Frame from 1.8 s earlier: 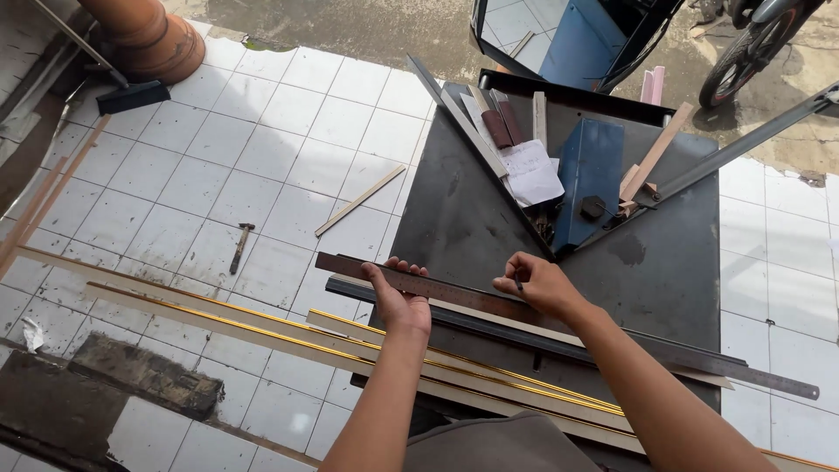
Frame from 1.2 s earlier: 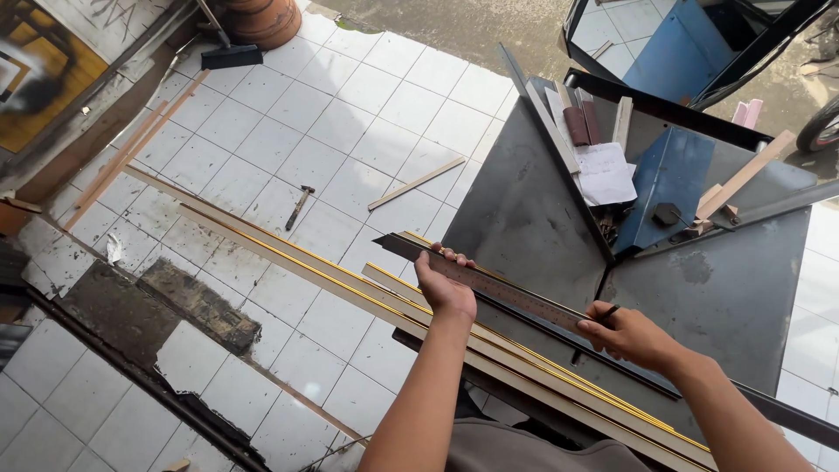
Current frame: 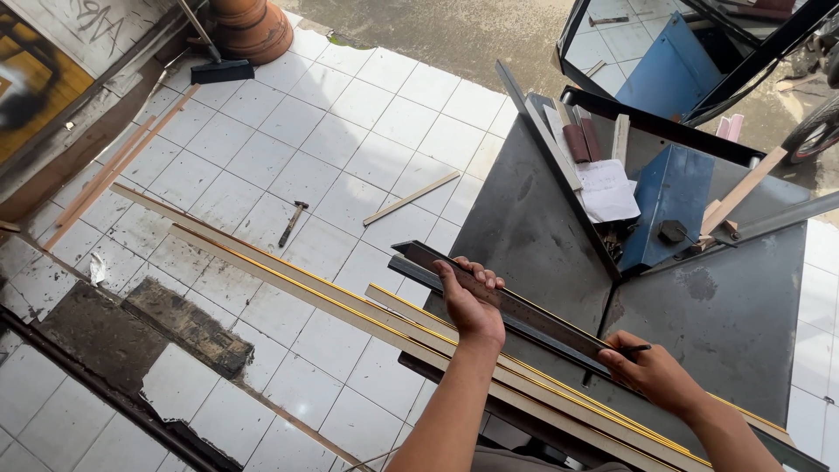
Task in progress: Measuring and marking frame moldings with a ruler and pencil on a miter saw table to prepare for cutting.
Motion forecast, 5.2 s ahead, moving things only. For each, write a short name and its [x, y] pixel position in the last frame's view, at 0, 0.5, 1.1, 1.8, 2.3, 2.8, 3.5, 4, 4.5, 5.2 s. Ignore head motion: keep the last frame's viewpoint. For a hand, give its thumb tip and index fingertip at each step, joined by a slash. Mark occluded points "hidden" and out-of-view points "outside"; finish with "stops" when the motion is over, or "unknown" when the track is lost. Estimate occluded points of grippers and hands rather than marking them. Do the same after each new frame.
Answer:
long steel ruler: [600, 357] [604, 356] [604, 352] [603, 356] [603, 352] [613, 323] [571, 298] [542, 296] [527, 303] [535, 304]
black pencil: [632, 349] [636, 350] [638, 349] [639, 350] [626, 338] [707, 328] [799, 319] [823, 322] [831, 337] [838, 325]
black and beige frame molding with gold trim: [577, 332] [581, 331] [581, 327] [579, 330] [563, 321] [535, 286] [496, 262] [477, 265] [466, 271] [477, 272]
left hand: [437, 263]/[468, 266] [440, 264]/[475, 269] [443, 260]/[480, 266] [441, 265]/[474, 267] [418, 260]/[455, 262] [329, 222]/[351, 218] [291, 200]/[312, 201] [288, 205]/[290, 208] [275, 213]/[274, 220] [280, 211]/[280, 220]
right hand: [602, 350]/[613, 368] [605, 352]/[615, 366] [608, 350]/[615, 365] [606, 350]/[618, 368] [594, 343]/[610, 361] [662, 343]/[673, 352] [773, 318]/[734, 307] [780, 314]/[762, 318] [768, 337]/[752, 329] [764, 337]/[769, 338]

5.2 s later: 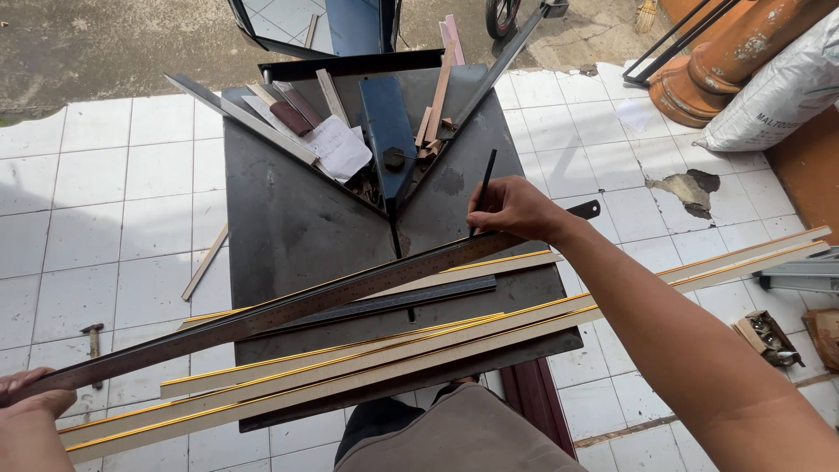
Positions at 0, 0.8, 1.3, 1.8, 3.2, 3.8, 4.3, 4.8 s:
long steel ruler: [321, 299] [321, 298] [319, 297] [317, 297] [381, 326] stops
black pencil: [484, 191] [483, 192] [482, 193] [481, 193] [441, 314] [431, 312] stops
black and beige frame molding with gold trim: [246, 309] [246, 307] [243, 307] [241, 307] [316, 325] [324, 325] [492, 128] [519, 116]
left hand: outside outside outside outside [288, 313]/[265, 291] [398, 339]/[404, 331] [425, 302]/[414, 273] [425, 258]/[421, 252]
right hand: [467, 221]/[471, 219] [467, 222]/[471, 220] [464, 222]/[468, 220] [463, 221]/[467, 219] [446, 322]/[444, 311] [430, 309]/[423, 301] [454, 208]/[454, 186] [476, 182]/[484, 175]

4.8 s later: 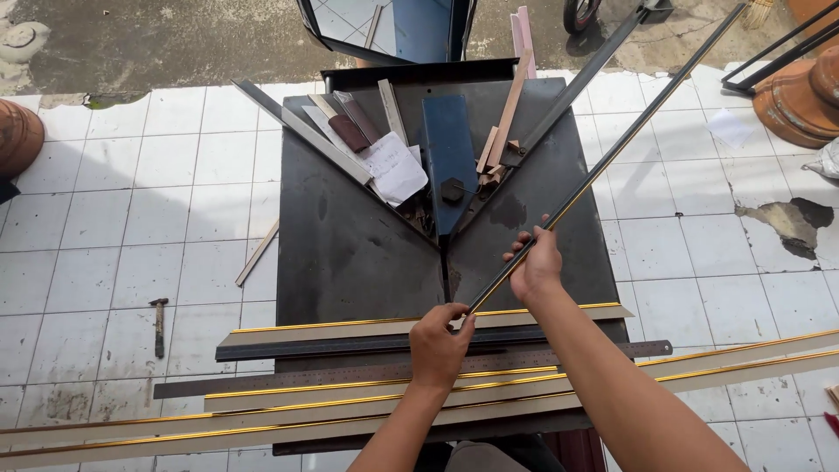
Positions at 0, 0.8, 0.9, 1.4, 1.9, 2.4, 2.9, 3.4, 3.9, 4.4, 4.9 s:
black and beige frame molding with gold trim: [600, 168] [539, 152] [536, 151] [538, 139] [534, 145] [535, 145] [535, 143] [534, 124] [535, 142] [530, 149] [532, 152]
small triangular molding offcut: hidden hidden hidden hidden hidden hidden hidden [427, 255] [393, 263] [362, 223] [362, 223]
left hand: [472, 315]/[468, 307] [441, 281]/[438, 277] [440, 280]/[436, 276] [395, 262]/[386, 240] [403, 271]/[385, 240] unknown
right hand: [538, 231]/[548, 220] [488, 216]/[517, 202] [487, 212]/[516, 195] [495, 207]/[508, 186] [475, 231]/[492, 203] [474, 229]/[490, 203] [475, 223]/[492, 198] [471, 202]/[488, 179] [470, 226]/[488, 200] [464, 249]/[462, 231] [469, 239]/[466, 236]

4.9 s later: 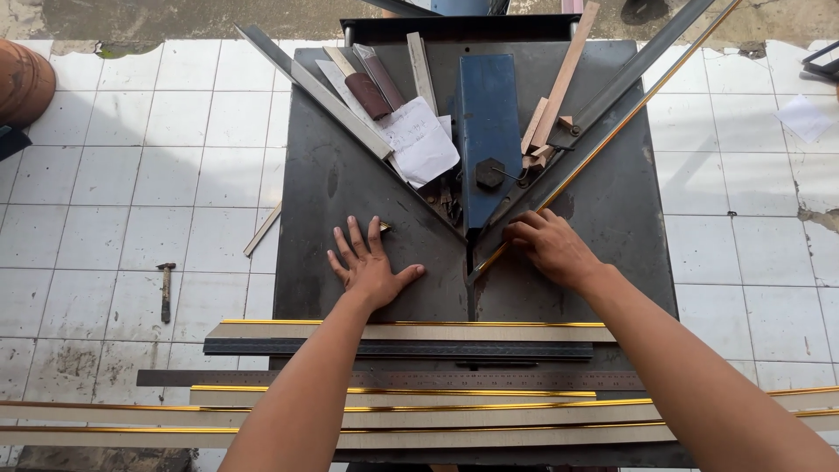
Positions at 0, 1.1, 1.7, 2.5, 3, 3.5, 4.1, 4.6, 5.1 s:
black and beige frame molding with gold trim: [603, 140] [603, 131] [597, 114] [602, 125] [608, 130] [599, 130] stops
left hand: [422, 268]/[376, 218] [424, 267]/[377, 218] [423, 247]/[376, 198] [421, 261]/[375, 211] stops
right hand: [510, 241]/[506, 237] [518, 217]/[545, 188] [516, 197]/[542, 167] [515, 218]/[542, 188] [509, 246]/[506, 234] [515, 224]/[512, 206] [513, 215]/[537, 184] stops

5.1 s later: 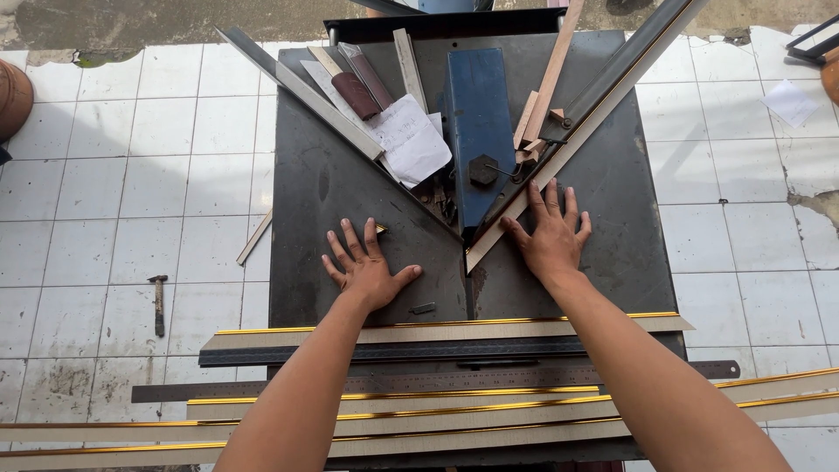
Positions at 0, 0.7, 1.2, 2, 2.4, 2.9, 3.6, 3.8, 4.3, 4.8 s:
black and beige frame molding with gold trim: [591, 127] [591, 113] [593, 136] [594, 135] [593, 132] [594, 132] [591, 103] [590, 97] [597, 121] [595, 121]
left hand: [419, 268]/[371, 218] [417, 256]/[367, 208] [416, 274]/[368, 225] [418, 275]/[369, 225] [419, 274]/[371, 226] [418, 274]/[370, 225] [417, 243]/[368, 197] [418, 239]/[370, 192] [418, 266]/[369, 216] [417, 264]/[369, 216]
right hand: [506, 220]/[531, 184] [501, 210]/[527, 175] [494, 248]/[497, 229] [505, 233]/[510, 217] [510, 221]/[529, 192] [507, 223]/[527, 193] [505, 195]/[525, 165] [505, 190]/[525, 160] [509, 215]/[528, 184] [506, 214]/[526, 183]

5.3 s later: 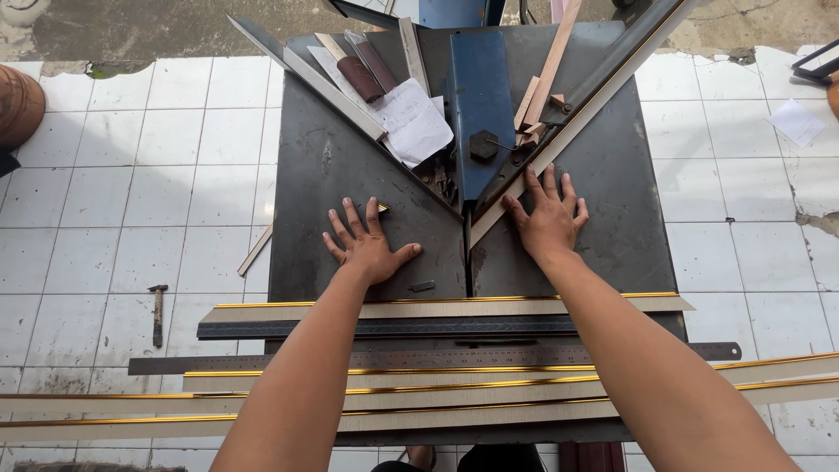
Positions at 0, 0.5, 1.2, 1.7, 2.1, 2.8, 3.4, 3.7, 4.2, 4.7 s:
black and beige frame molding with gold trim: [591, 108] [605, 145] [606, 150] [606, 152] [602, 149] [607, 159] [620, 159] [621, 199] [567, 287] [479, 360]
left hand: [419, 246]/[371, 198] [421, 286]/[374, 235] [422, 285]/[375, 234] [422, 289]/[374, 237] [422, 289]/[373, 239] [423, 289]/[375, 238] [422, 290]/[374, 238] [431, 306]/[441, 297] [347, 367]/[355, 407] [159, 374]/[158, 384]
right hand: [509, 198]/[529, 168] [514, 237]/[534, 206] [514, 236]/[536, 206] [514, 241]/[535, 210] [510, 256]/[513, 235] [518, 259]/[515, 254] [527, 251]/[545, 260] [534, 244]/[544, 273] [456, 346]/[472, 307] [560, 374]/[554, 352]

